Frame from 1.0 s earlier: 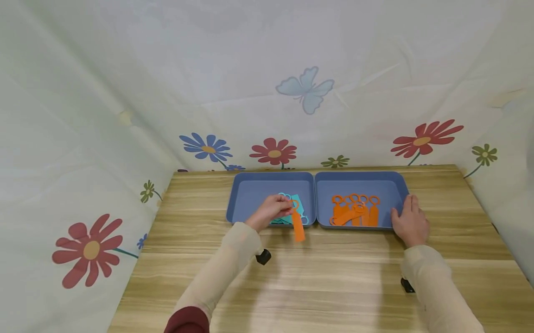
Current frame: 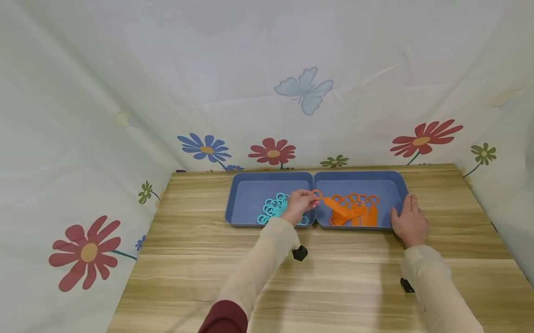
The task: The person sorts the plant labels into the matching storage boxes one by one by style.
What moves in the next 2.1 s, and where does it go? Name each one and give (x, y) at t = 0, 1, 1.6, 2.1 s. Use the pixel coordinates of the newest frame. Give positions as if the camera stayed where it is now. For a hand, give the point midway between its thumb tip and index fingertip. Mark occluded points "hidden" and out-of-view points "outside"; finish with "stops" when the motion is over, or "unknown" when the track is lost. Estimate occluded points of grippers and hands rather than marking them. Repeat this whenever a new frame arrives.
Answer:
orange plant label: (333, 204) (346, 213) (351, 218) hidden
left hand: (310, 194) (328, 207) (330, 218) unknown

